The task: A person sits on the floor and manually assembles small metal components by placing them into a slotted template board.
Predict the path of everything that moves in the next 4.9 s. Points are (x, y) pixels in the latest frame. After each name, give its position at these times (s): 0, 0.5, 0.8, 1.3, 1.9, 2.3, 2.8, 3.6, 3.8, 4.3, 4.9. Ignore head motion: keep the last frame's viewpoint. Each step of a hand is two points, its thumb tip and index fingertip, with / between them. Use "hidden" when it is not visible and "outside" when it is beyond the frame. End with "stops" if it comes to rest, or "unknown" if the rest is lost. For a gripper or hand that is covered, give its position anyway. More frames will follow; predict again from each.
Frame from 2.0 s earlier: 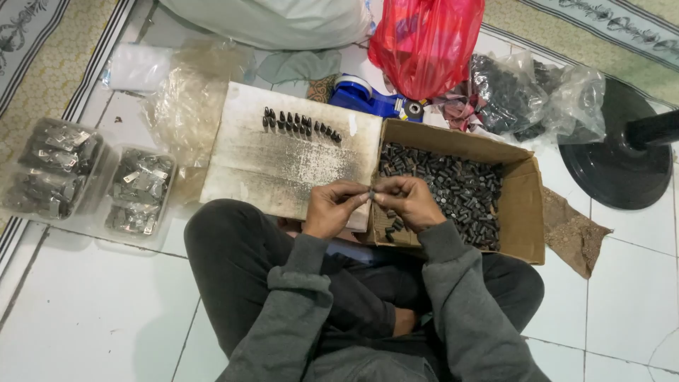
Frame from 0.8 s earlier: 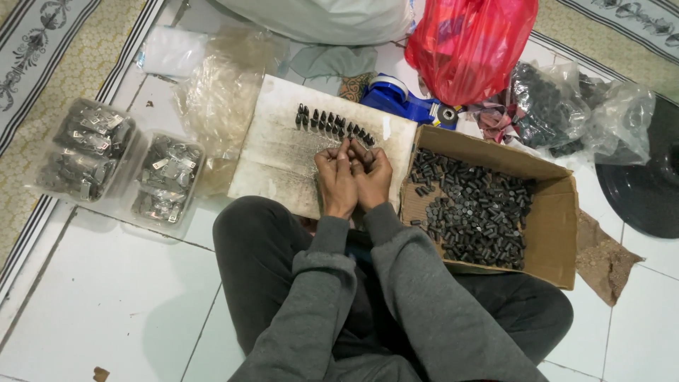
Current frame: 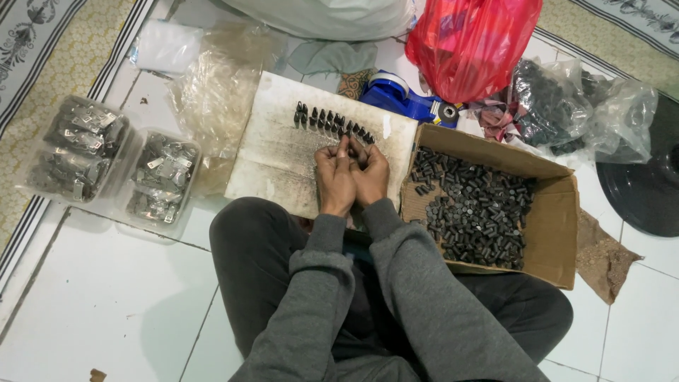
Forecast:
small black metal component: hidden hidden hidden hidden (448, 196) (454, 190) (449, 194) (414, 198) (415, 197) (419, 201) (419, 203)
left hand: (341, 155)/(342, 151) (352, 162)/(349, 161) (415, 184)/(410, 187) (436, 205)/(424, 185) (427, 196)/(426, 183) (448, 181)/(443, 182) (440, 192)/(437, 184) (407, 202)/(403, 192) (410, 205)/(404, 195) (415, 207)/(408, 198) (418, 209)/(410, 198)
right hand: (353, 164)/(361, 166) (354, 169)/(363, 172) (431, 179)/(437, 176) (441, 197)/(440, 191) (452, 199)/(453, 193) (457, 191)/(461, 185) (458, 196)/(460, 192) (425, 206)/(429, 197) (428, 205)/(431, 199) (427, 208)/(431, 203) (424, 210)/(425, 203)

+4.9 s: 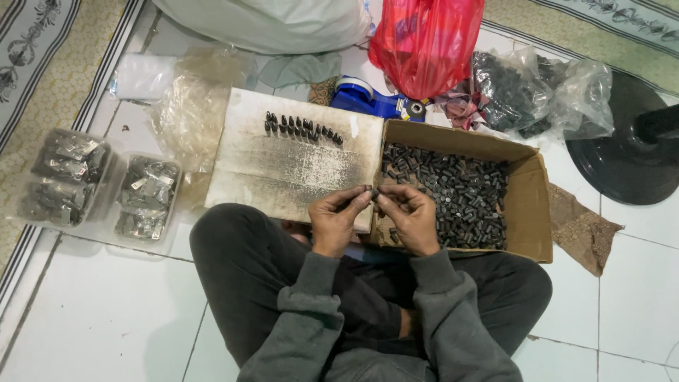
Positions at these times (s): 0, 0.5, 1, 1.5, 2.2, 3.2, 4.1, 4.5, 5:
small black metal component: (373, 191) (373, 196) (375, 189) (369, 193) (335, 164) (319, 138) hidden hidden hidden
small black metal component: hidden hidden hidden hidden hidden hidden hidden (418, 181) (463, 164)
left hand: (370, 196)/(363, 187) (373, 200)/(364, 193) (370, 193)/(363, 186) (368, 196)/(361, 189) (335, 170)/(327, 166) (318, 158)/(316, 155) (418, 192)/(410, 174) (409, 188)/(410, 180) (438, 176)/(437, 162)
right hand: (380, 198)/(381, 191) (378, 198)/(377, 199) (387, 190)/(381, 187) (375, 194)/(374, 201) (339, 169)/(342, 167) (326, 165)/(335, 166) (421, 183)/(421, 177) (421, 186)/(422, 183) (466, 166)/(468, 166)

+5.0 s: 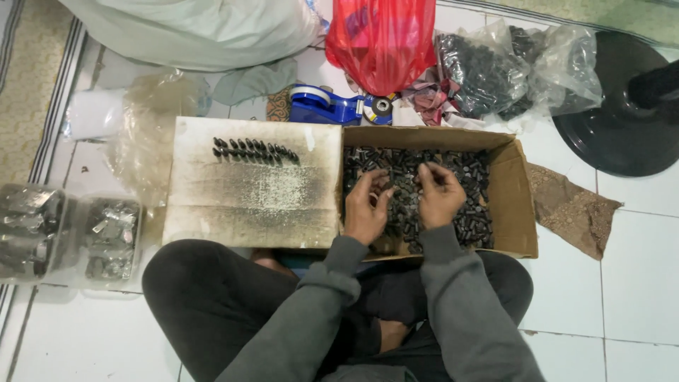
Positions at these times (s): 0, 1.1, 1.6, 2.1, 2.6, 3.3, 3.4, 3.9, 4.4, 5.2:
small black metal component: (422, 166) (343, 234) (342, 240) (337, 235) (341, 241) (289, 200) (282, 195) (271, 171) (274, 170) hidden
left hand: (387, 187)/(385, 173) (337, 241)/(333, 230) (337, 245)/(334, 235) (329, 239)/(327, 231) (333, 245)/(331, 237) (287, 209)/(275, 198) (276, 209)/(265, 194) (269, 196)/(262, 193) (274, 194)/(265, 191) (379, 223)/(369, 205)
right hand: (425, 168)/(428, 168) (352, 235)/(353, 230) (349, 246)/(349, 239) (347, 240)/(346, 239) (345, 246)/(344, 245) (301, 203)/(304, 197) (288, 199)/(291, 192) (287, 190)/(301, 185) (290, 190)/(296, 188) (392, 194)/(392, 188)

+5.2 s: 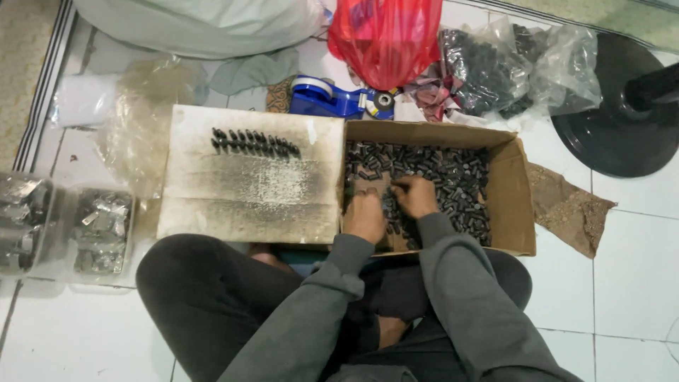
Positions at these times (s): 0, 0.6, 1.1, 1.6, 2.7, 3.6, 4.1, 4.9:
small black metal component: hidden (396, 185) (396, 176) (342, 203) (328, 211) (303, 196) (285, 165) hidden
left hand: (382, 217)/(372, 200) (375, 223)/(371, 213) (377, 203)/(369, 190) (334, 209)/(335, 200) (318, 216)/(317, 208) (297, 200)/(292, 201) (284, 190)/(281, 189) (297, 190)/(287, 193)
right hand: (394, 190)/(394, 183) (398, 187)/(399, 184) (398, 182)/(404, 179) (349, 207)/(353, 198) (339, 211)/(340, 213) (309, 197)/(310, 196) (300, 181)/(310, 182) (307, 187)/(315, 179)

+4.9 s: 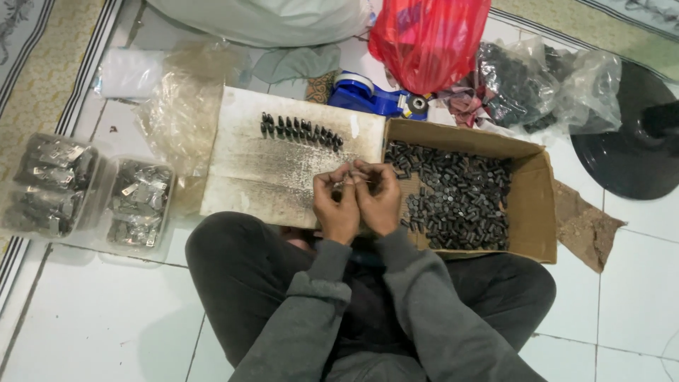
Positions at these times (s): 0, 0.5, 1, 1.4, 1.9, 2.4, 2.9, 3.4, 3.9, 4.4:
small black metal component: hidden hidden hidden (425, 183) (439, 187) (401, 194) (398, 197) (393, 204) (391, 203) (387, 205)
left hand: (351, 179)/(342, 181) (421, 216)/(420, 201) (405, 222)/(404, 226) (417, 220)/(410, 205) (425, 189)/(428, 186) (396, 197)/(394, 191) (397, 204)/(393, 196) (398, 209)/(395, 202) (390, 207)/(387, 201) (389, 209)/(385, 202)
right hand: (356, 178)/(365, 171) (445, 193)/(446, 187) (419, 204)/(418, 198) (442, 184)/(441, 179) (452, 190)/(457, 187) (422, 203)/(424, 195) (410, 206)/(412, 202) (403, 213)/(403, 209) (402, 210)/(399, 211) (395, 212)/(394, 215)

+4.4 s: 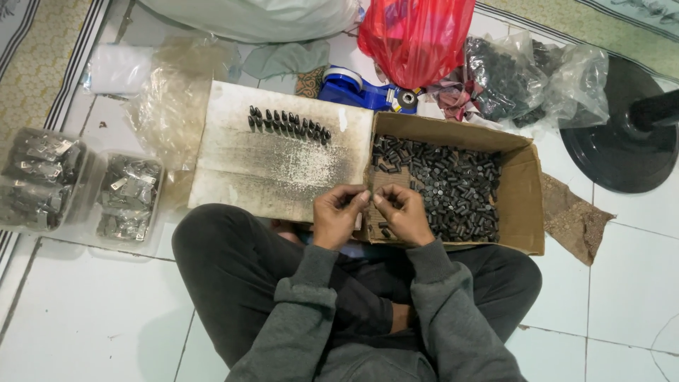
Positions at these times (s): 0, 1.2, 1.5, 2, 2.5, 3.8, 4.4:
small black metal component: (371, 194) (326, 155) (278, 139) (258, 133) stops
small black metal component: hidden hidden hidden hidden hidden (429, 178) (399, 187)
left hand: (368, 195)/(365, 188) (311, 166)/(303, 156) (264, 152)/(256, 144) (199, 130)/(233, 137) (229, 148)/(237, 147) (427, 184)/(420, 181) (392, 189)/(386, 183)
right hand: (377, 199)/(376, 202) (328, 164)/(331, 147) (283, 159)/(285, 152) (253, 157)/(267, 149) (266, 166)/(269, 157) (431, 178)/(434, 172) (406, 189)/(410, 184)

